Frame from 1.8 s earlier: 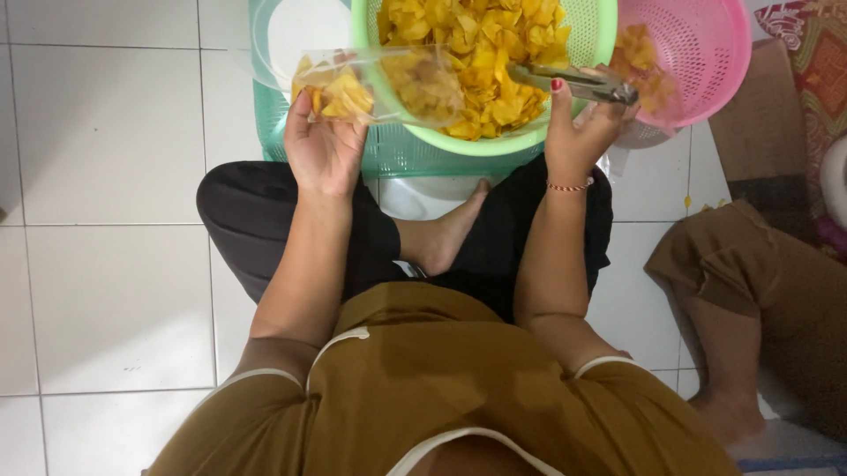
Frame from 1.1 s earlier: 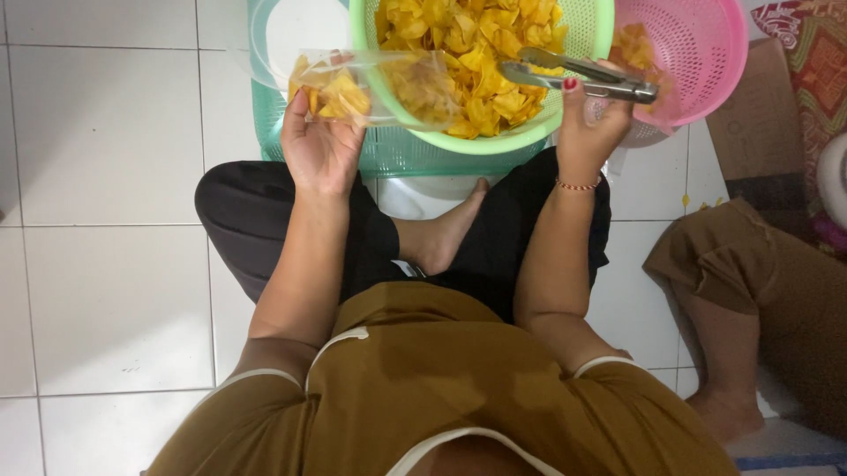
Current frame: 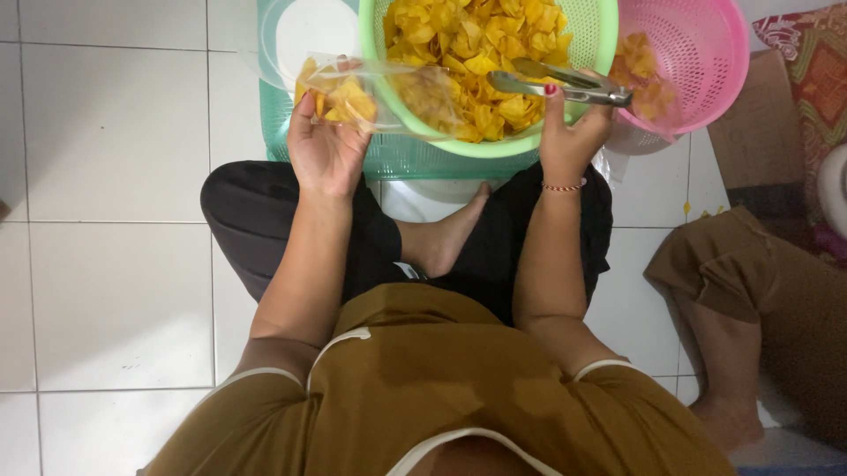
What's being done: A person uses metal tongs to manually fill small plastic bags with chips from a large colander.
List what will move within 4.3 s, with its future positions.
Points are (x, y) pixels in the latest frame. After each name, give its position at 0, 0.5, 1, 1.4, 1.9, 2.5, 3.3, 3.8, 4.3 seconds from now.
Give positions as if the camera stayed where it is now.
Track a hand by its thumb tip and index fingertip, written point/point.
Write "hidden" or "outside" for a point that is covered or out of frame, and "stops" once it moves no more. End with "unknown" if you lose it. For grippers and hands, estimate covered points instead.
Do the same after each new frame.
metal tongs: (562, 85) (566, 79) (593, 87) (589, 87) (608, 87) (626, 131) (530, 133) (483, 132) (564, 126)
clear plastic bag with chips: (375, 95) (373, 96) (372, 97) (369, 99) (372, 96) (382, 102) (406, 110) (399, 107) (375, 103)
left hand: (311, 97)/(334, 64) (312, 96)/(333, 62) (312, 95)/(331, 61) (311, 97)/(331, 63) (307, 97)/(330, 65) (317, 96)/(337, 72) (362, 105)/(381, 82) (364, 100)/(380, 83) (335, 98)/(349, 86)
right hand: (551, 89)/(582, 70) (549, 86)/(584, 63) (575, 91)/(600, 74) (562, 97)/(589, 72) (595, 82)/(617, 69) (624, 136)/(641, 107) (509, 146)/(539, 121) (462, 152)/(492, 123) (537, 151)/(583, 112)

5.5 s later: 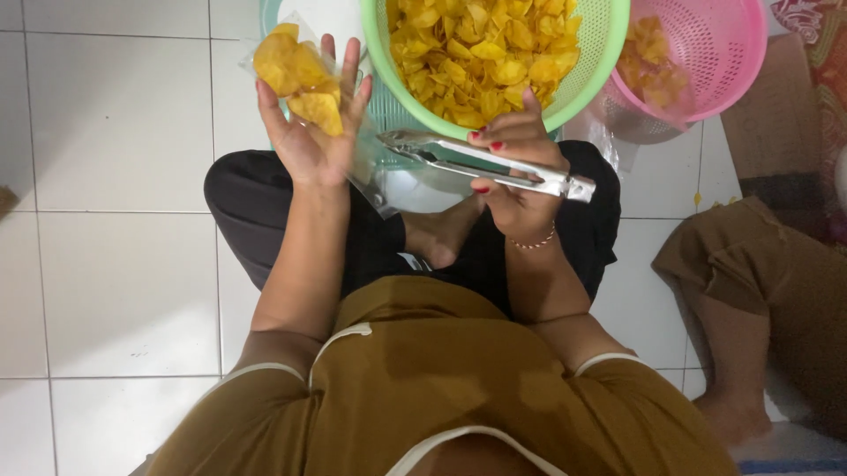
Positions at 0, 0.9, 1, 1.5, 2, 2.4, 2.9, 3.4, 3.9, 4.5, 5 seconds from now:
metal tongs: (487, 163) (501, 196) (567, 169) (550, 70) (539, 75) (557, 75) (588, 71) (534, 80) (573, 76) (547, 81) (599, 136)
clear plastic bag with chips: (320, 111) (324, 106) (310, 110) (306, 126) (311, 129) (311, 135) (313, 139) (317, 142) (315, 143) (317, 136) (325, 124)
left hand: (262, 87)/(299, 42) (272, 69)/(287, 47) (257, 76)/(273, 54) (254, 87)/(274, 60) (264, 92)/(287, 65) (268, 96)/(285, 72) (274, 100)/(292, 78) (281, 104)/(301, 79) (280, 104)/(301, 78) (269, 101)/(286, 82) (269, 94)/(294, 73)
right hand: (465, 179)/(496, 152) (483, 214)/(508, 187) (534, 194)/(568, 152) (522, 90)/(569, 44) (517, 81)/(544, 56) (538, 78)/(559, 58) (569, 71)/(609, 48) (515, 93)/(535, 65) (558, 75)/(582, 59) (531, 85)/(540, 75) (618, 153)/(632, 117)

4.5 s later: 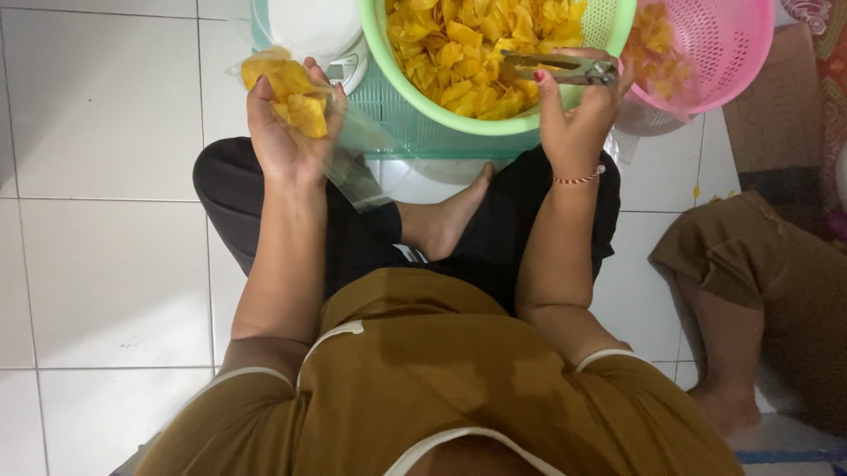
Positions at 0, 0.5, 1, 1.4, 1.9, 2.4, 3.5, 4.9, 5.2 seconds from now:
metal tongs: (560, 67) (618, 132) (463, 162) (592, 137) (534, 63) (589, 58) (550, 188) (548, 162) (519, 148)
clear plastic bag with chips: (315, 122) (323, 108) (374, 95) (345, 98) (340, 113) (338, 117) (348, 110) (401, 101) (394, 64)
left hand: (264, 84)/(282, 63) (264, 75)/(291, 52) (311, 56)/(353, 30) (277, 65)/(310, 39) (281, 80)/(317, 56) (282, 83)/(316, 58) (282, 79)/(317, 50) (335, 85)/(379, 59) (334, 36)/(371, 19)
right hand: (542, 71)/(553, 60) (638, 151)/(656, 112) (443, 182)/(473, 163) (574, 157)/(627, 106) (507, 80)/(542, 35) (573, 59)/(604, 37) (542, 207)/(573, 180) (538, 189)/(568, 165) (502, 167)/(525, 148)

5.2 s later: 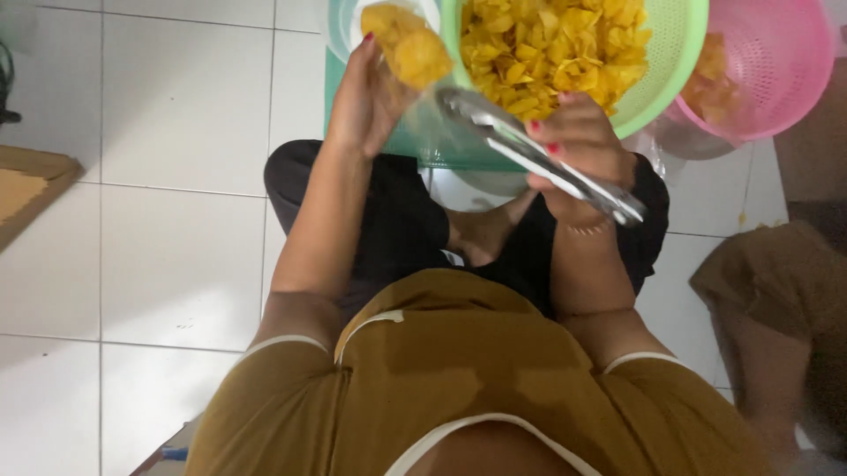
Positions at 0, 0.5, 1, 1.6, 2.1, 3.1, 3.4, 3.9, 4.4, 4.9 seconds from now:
metal tongs: (540, 156) (512, 152) (496, 161) (681, 64) (674, 104) (670, 133) (666, 148) (655, 148) (661, 139) (777, 170)
clear plastic bag with chips: (423, 73) (393, 46) (393, 46) (450, 22) hidden hidden hidden hidden hidden hidden
empty clear plastic bag: hidden hidden hidden hidden hidden hidden hidden hidden (647, 138) (769, 98)
left hand: (365, 46)/(400, 32) (299, 77)/(268, 45) (301, 97)/(292, 73) (307, 104)/(305, 85) (298, 91)/(296, 78) (287, 102)/(288, 82) (287, 104)/(290, 86) (284, 104)/(286, 86) (280, 105)/(281, 88) (275, 105)/(276, 88)
right hand: (522, 174)/(546, 156) (485, 172)/(516, 130) (469, 189)/(499, 144) (694, 81)/(701, 34) outside (654, 151)/(674, 141) (663, 162)/(674, 151) (647, 164)/(657, 163) (663, 157)/(668, 147) (754, 137)/(770, 133)

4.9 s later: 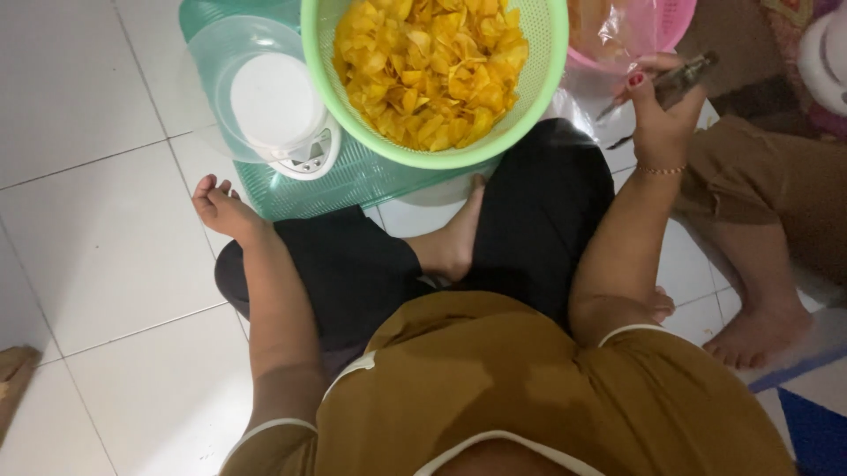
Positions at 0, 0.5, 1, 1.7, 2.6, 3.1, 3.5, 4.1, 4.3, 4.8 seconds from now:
metal tongs: (662, 95) (543, 140) (443, 185) (442, 154) (439, 167) (443, 164) (457, 166) (461, 161) (460, 161) (422, 187)
empty clear plastic bag: (627, 37) (466, 92) (330, 154) (259, 148) (358, 152) (362, 152) (377, 145) (362, 151) (341, 153) (219, 164)
left hand: (215, 192)/(211, 177) (229, 208)/(222, 198) (360, 192)/(368, 176) (381, 195)/(378, 173) (406, 200)/(394, 169) (416, 200)/(406, 164) (437, 197)/(421, 151) (440, 200)/(419, 141) (432, 202)/(417, 147) (318, 217)/(252, 139)
right hand: (630, 74)/(642, 66) (523, 124)/(518, 109) (427, 201)/(415, 191) (423, 180)/(418, 177) (415, 183)/(420, 192) (414, 186)/(417, 189) (430, 181)/(435, 190) (431, 187)/(437, 182) (433, 179)/(441, 181) (402, 201)/(405, 205)

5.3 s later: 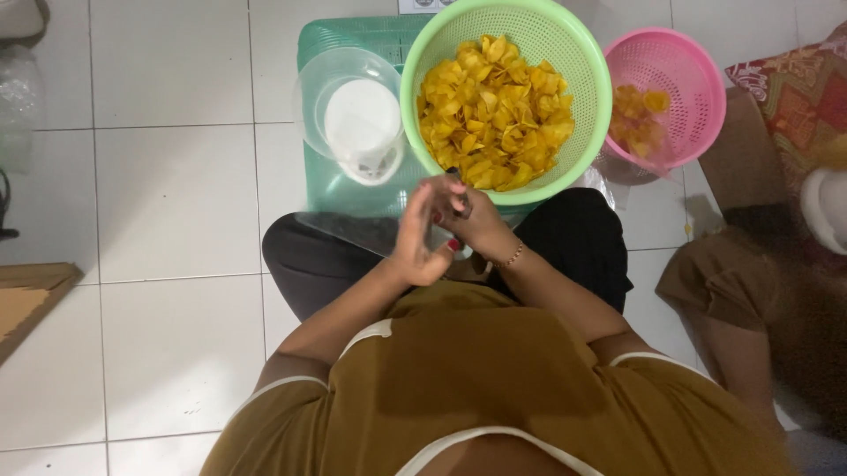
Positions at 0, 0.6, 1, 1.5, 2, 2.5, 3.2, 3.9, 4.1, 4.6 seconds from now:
metal tongs: (461, 198) (474, 202) (476, 223) (477, 237) (469, 240) (471, 241) (468, 240) (463, 237) (466, 238) (462, 232)
empty clear plastic bag: (364, 227) (376, 229) (358, 227) (353, 156) (350, 164) (348, 167) (347, 166) (359, 153) (352, 156) (344, 158)
left hand: (453, 237)/(421, 177) (456, 228)/(431, 183) (441, 218)/(407, 172) (414, 207)/(379, 139) (425, 208)/(404, 144) (416, 210)/(411, 147) (405, 204)/(411, 143) (402, 184)/(405, 146) (401, 186)/(406, 147) (403, 179)/(401, 141)
right hand: (427, 213)/(443, 208) (445, 199)/(449, 207) (459, 221)/(441, 218) (503, 207)/(435, 201) (512, 207)/(432, 191) (508, 215)/(433, 191) (503, 224)/(424, 172) (492, 224)/(413, 180) (495, 227)/(416, 182) (489, 224)/(420, 171)

